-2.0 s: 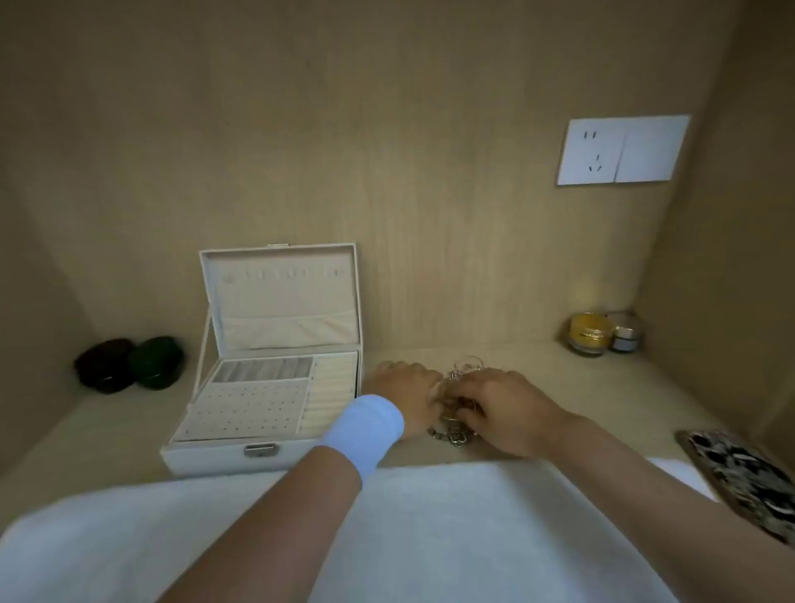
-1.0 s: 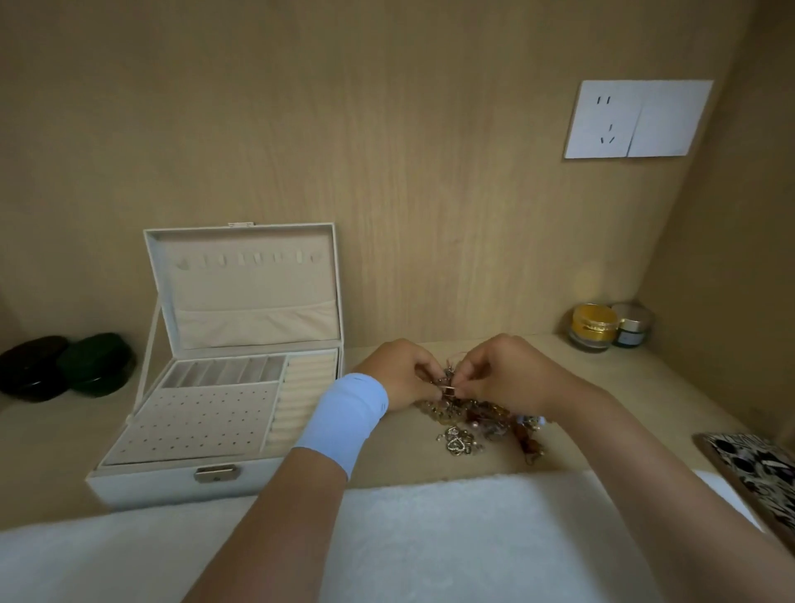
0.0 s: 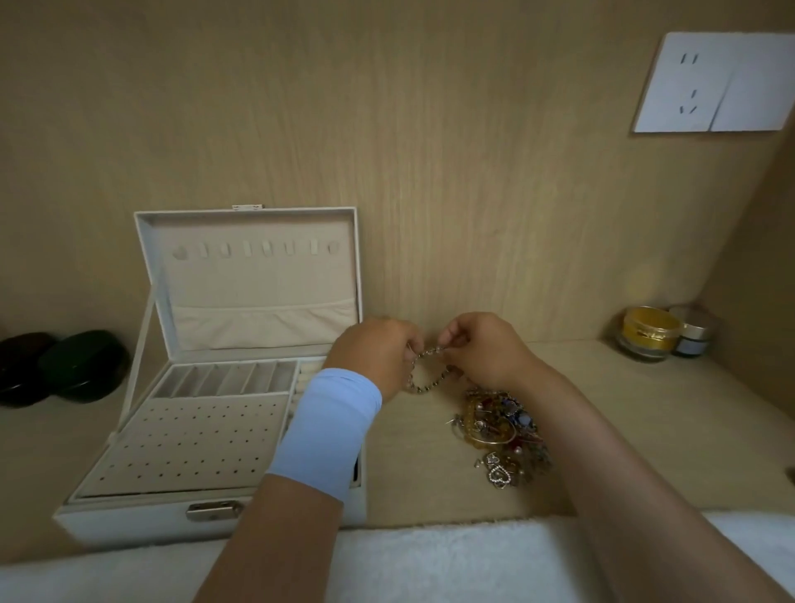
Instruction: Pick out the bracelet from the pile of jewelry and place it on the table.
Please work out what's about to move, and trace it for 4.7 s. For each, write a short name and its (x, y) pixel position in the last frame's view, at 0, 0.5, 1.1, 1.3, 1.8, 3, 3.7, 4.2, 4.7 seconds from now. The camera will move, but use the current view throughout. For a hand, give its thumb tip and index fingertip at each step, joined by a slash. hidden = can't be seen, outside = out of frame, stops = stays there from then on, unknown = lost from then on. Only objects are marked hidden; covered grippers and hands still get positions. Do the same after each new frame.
white jewelry box: (234, 379) (234, 379) (234, 379) (234, 379) (234, 379) (234, 379) (163, 379) stops
dark silver beaded bracelet: (427, 370) (415, 362) (415, 365) (415, 366) (415, 369) (415, 369) (412, 368) (410, 368) (376, 367)
yellow beaded bracelet: (487, 423) (487, 423) (487, 423) (487, 423) (505, 424) (479, 381) (407, 452) (396, 468) (396, 468)
left hand: (403, 353)/(421, 348) (418, 384)/(420, 370) (449, 382)/(446, 360) (469, 400)/(467, 389) (471, 414)/(462, 420) (429, 358)/(437, 354) (297, 416)/(324, 376) (412, 394)/(426, 363) (361, 400)/(373, 370)
right hand: (448, 351)/(444, 349) (447, 364)/(416, 343) (475, 417)/(453, 413) (476, 419)/(469, 406) (489, 409)/(488, 394) (463, 352)/(449, 345) (406, 384)/(388, 385) (429, 366)/(421, 365) (396, 392)/(394, 390)

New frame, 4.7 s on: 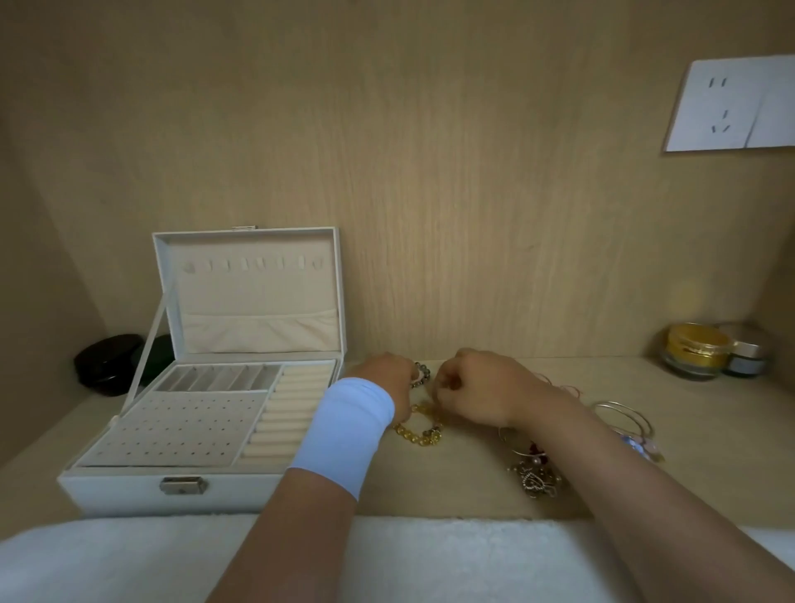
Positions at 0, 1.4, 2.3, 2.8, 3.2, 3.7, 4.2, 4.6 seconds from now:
dark silver beaded bracelet: (416, 374) (382, 373) stops
thin metal bangle: (524, 441) (524, 441) (507, 397) (461, 386) (449, 384) (433, 382) (436, 376) (436, 376)
left hand: (402, 403)/(413, 377) (499, 424)/(496, 425) (480, 364)/(481, 376) (410, 387)/(411, 378) (437, 394)/(447, 386) (433, 399)/(436, 388) (581, 380)/(591, 380) (600, 392)/(601, 386)
right hand: (435, 395)/(433, 395) (529, 412)/(543, 402) (519, 386)/(520, 391) (477, 362)/(473, 370) (472, 369)/(472, 375) (470, 374)/(457, 367) (629, 401)/(602, 396) (606, 400)/(604, 396)

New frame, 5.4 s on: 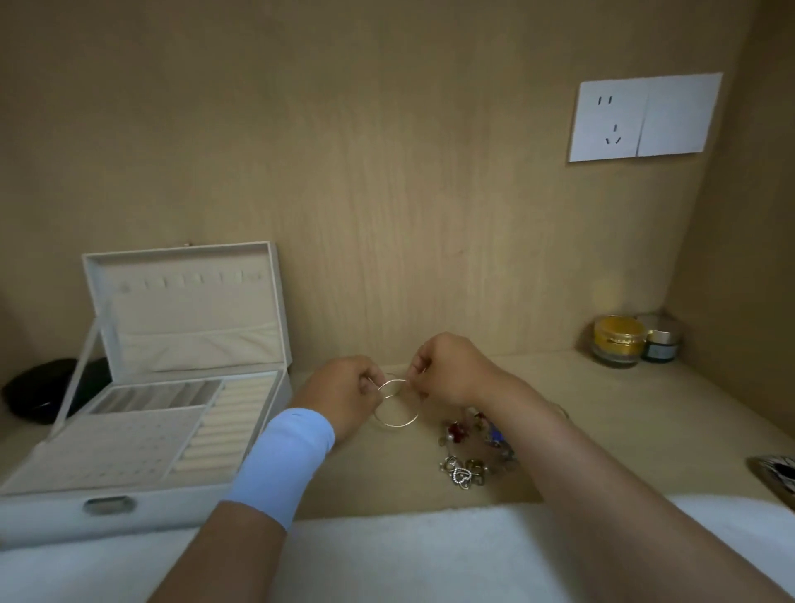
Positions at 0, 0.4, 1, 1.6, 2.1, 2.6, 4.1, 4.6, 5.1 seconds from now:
thin metal bangle: (397, 403) (388, 418) (380, 404) stops
thin metal bangle: (539, 414) (539, 414) (539, 414) (539, 414) (545, 411) (541, 396) (371, 399) (364, 405) (348, 418)
thin silver chain necklace: hidden hidden hidden hidden hidden hidden (427, 421) (417, 412) (408, 394)
left hand: (371, 391)/(383, 391) (370, 405)/(383, 398) (375, 409)/(376, 382) (439, 383)/(445, 361) (519, 389)/(517, 393) (522, 375)/(524, 377) (353, 378)/(362, 381) (353, 375)/(363, 381) (347, 386)/(360, 390)
right hand: (418, 382)/(415, 391) (401, 398)/(400, 403) (374, 420)/(400, 412) (517, 378)/(514, 378) (530, 408)/(533, 392) (538, 369)/(539, 373) (405, 404)/(406, 411) (403, 380)/(402, 392) (404, 339)/(398, 352)

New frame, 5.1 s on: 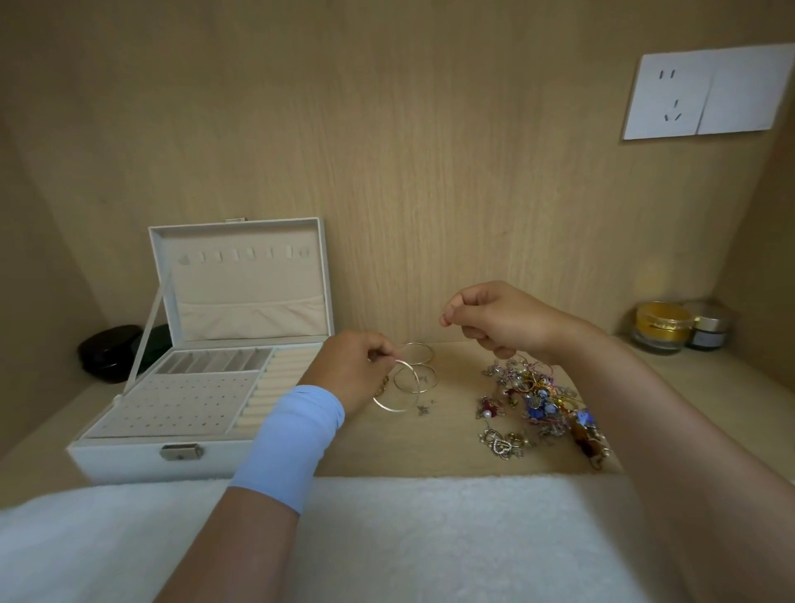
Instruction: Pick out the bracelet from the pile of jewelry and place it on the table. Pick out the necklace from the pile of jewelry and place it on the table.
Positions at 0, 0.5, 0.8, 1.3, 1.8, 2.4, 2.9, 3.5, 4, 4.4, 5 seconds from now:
thin metal bangle: (396, 385) (387, 411) (375, 422) (365, 433) (366, 430) hidden hidden (364, 427) stops
thin silver chain necklace: (452, 367) (440, 386) (444, 428) (447, 439) (447, 439) (467, 423) (446, 411) (440, 317) (441, 324) (430, 316) (462, 299)
left hand: (392, 357)/(405, 361) (390, 378)/(403, 381) (380, 389)/(392, 395) (363, 403)/(377, 401) (379, 426)/(373, 401) (478, 442)/(440, 424) (426, 400)/(430, 412) (433, 289)/(435, 292) (447, 286)/(442, 292) (437, 268)/(440, 285) (453, 296)/(466, 304)
right hand: (449, 314)/(443, 327) (431, 320)/(424, 336) (451, 388)/(457, 398) (393, 422)/(394, 420) (429, 402)/(428, 402) (481, 409)/(476, 398) (446, 373)/(431, 378) (445, 327)/(436, 337) (440, 313)/(438, 321) (440, 317)/(436, 307) (472, 290)/(468, 284)

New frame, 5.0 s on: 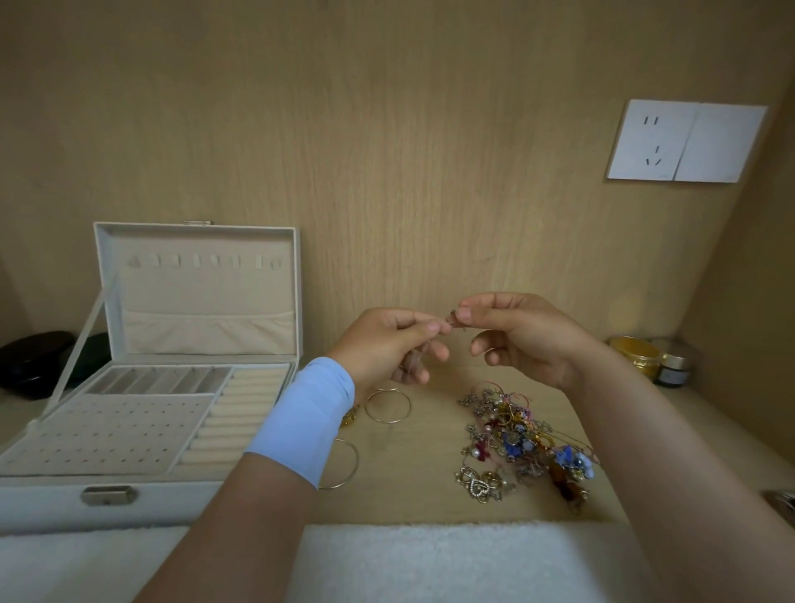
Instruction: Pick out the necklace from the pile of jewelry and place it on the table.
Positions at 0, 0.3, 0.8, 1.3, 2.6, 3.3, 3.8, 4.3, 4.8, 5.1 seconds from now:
thin silver chain necklace: (447, 328) (431, 341) (413, 372) (418, 321) (465, 306) (504, 307) (608, 289) (665, 277) (691, 364) (686, 375)
left hand: (436, 323)/(450, 332) (418, 319)/(432, 330) (421, 306)/(427, 325) (382, 300)/(379, 318) (441, 304)/(437, 295) (433, 318)/(436, 334) (515, 243)/(515, 253) (495, 301)/(499, 304) (537, 362)/(536, 372) (533, 370)/(529, 377)
right hand: (458, 319)/(453, 311) (451, 344)/(441, 323) (441, 324)/(427, 336) (442, 341)/(465, 363) (464, 268)/(441, 268) (493, 286)/(472, 295) (490, 267)/(462, 273) (588, 334)/(581, 344) (654, 382)/(649, 388) (669, 399)/(646, 399)

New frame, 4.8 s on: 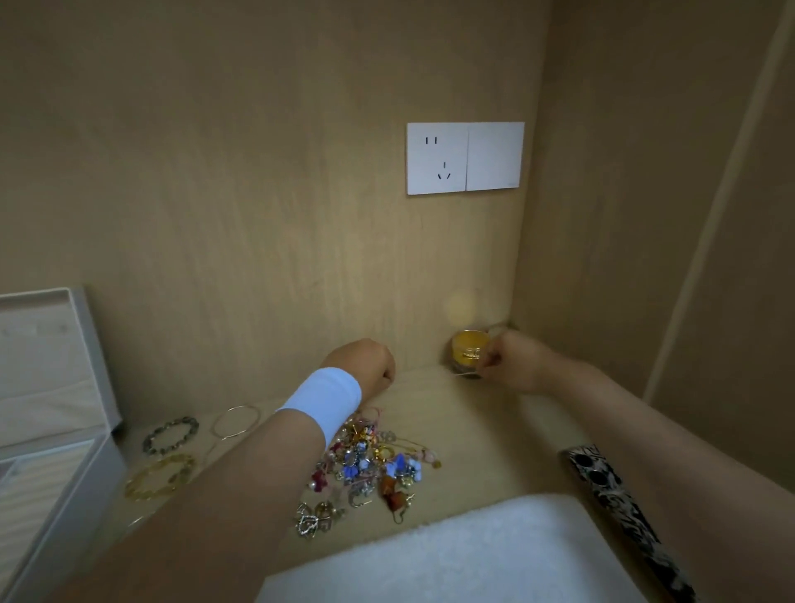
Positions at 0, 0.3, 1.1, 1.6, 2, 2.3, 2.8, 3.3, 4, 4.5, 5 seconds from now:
thin silver chain necklace: (432, 379) (447, 382) (389, 403) (389, 403) (389, 403) (389, 403) (389, 403) (389, 403) (389, 403) hidden hidden
pink cord necklace: (369, 415) (369, 415) (369, 415) (369, 415) (353, 407) (356, 390) (330, 375) (319, 359) (343, 345) (318, 351) (305, 370)
left hand: (381, 374)/(385, 382) (387, 379)/(387, 386) (350, 380)/(365, 373) (338, 429)/(349, 420) (333, 395)/(346, 388) (344, 388)/(355, 380) (330, 352)/(336, 359) (293, 301)/(304, 310) (359, 371)/(367, 384) (294, 286)/(306, 309) (237, 279)/(253, 301)
right hand: (484, 371)/(482, 377) (501, 382)/(485, 385) (420, 395)/(408, 396) (416, 435)/(399, 444) (367, 409)/(360, 401) (364, 389)/(371, 396) (343, 332)/(344, 341) (336, 361)/(330, 374) (320, 302)/(305, 315) (321, 419)/(296, 426) (329, 415)/(319, 426)

